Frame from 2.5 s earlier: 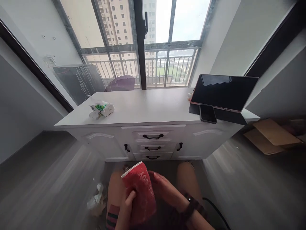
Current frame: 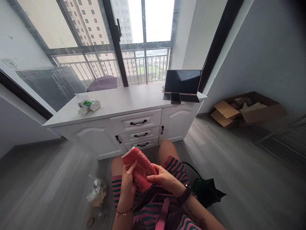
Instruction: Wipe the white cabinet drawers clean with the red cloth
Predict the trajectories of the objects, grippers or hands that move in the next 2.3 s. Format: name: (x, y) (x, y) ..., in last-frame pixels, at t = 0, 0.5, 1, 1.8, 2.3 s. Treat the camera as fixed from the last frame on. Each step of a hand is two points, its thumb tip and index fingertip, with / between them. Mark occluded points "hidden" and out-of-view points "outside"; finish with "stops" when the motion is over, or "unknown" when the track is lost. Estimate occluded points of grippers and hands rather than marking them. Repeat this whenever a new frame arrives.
red patterned cloth: (141, 169) (139, 172) (139, 169) (152, 149) (159, 152)
left hand: (137, 160)/(134, 157) (137, 163)/(132, 159) (134, 160)/(124, 156) (131, 148)/(131, 146) (137, 124)/(136, 123)
right hand: (147, 180)/(143, 168) (142, 177)/(139, 170) (142, 170)/(138, 165) (156, 147)/(153, 148) (164, 152)/(160, 153)

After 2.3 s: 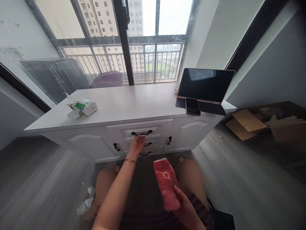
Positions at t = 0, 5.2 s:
red patterned cloth: (166, 184) (136, 152)
white drawer with black handle: (142, 132) (143, 159)
left hand: (140, 135)/(139, 134) (142, 164)/(141, 159)
right hand: (174, 186)/(167, 183) (143, 164)/(133, 159)

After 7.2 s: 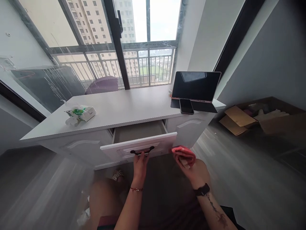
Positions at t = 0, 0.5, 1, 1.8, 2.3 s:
red patterned cloth: hidden hidden (178, 167) (146, 196) (152, 195)
white drawer with black handle: (142, 149) (141, 134) stops
left hand: (144, 151)/(142, 153) (141, 136)/(140, 138) unknown

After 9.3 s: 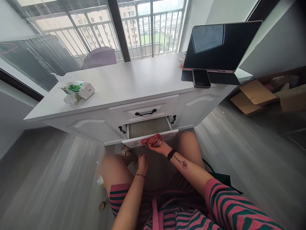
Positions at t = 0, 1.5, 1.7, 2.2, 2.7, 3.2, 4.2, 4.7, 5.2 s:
red patterned cloth: (152, 141) (167, 133) (165, 142) (155, 173) (150, 175) (153, 178) (146, 166) (134, 168) (140, 159)
right hand: (154, 139)/(156, 138) (171, 132)/(167, 127) (169, 144)/(164, 134) (173, 170)/(168, 147) (170, 167)/(170, 154) (156, 187)/(151, 167) (152, 178)/(149, 165) (156, 144)/(155, 142) (143, 118)/(143, 114)

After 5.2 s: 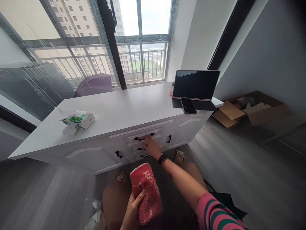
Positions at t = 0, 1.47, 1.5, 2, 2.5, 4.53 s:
red patterned cloth: (146, 192) (143, 193) (144, 183) (169, 150) (167, 151) (144, 133)
white drawer with black handle: (144, 136) (159, 169) (158, 170) (157, 170) stops
left hand: (145, 189)/(145, 182) (144, 189)/(141, 177) (144, 178)/(142, 169) (166, 155)/(169, 149) (162, 153)/(170, 150) (144, 137)/(148, 136)
right hand: (143, 142)/(143, 138) (157, 182)/(152, 177) (157, 182)/(152, 177) (156, 182)/(154, 177) (156, 182)/(153, 177) (155, 181)/(151, 178)

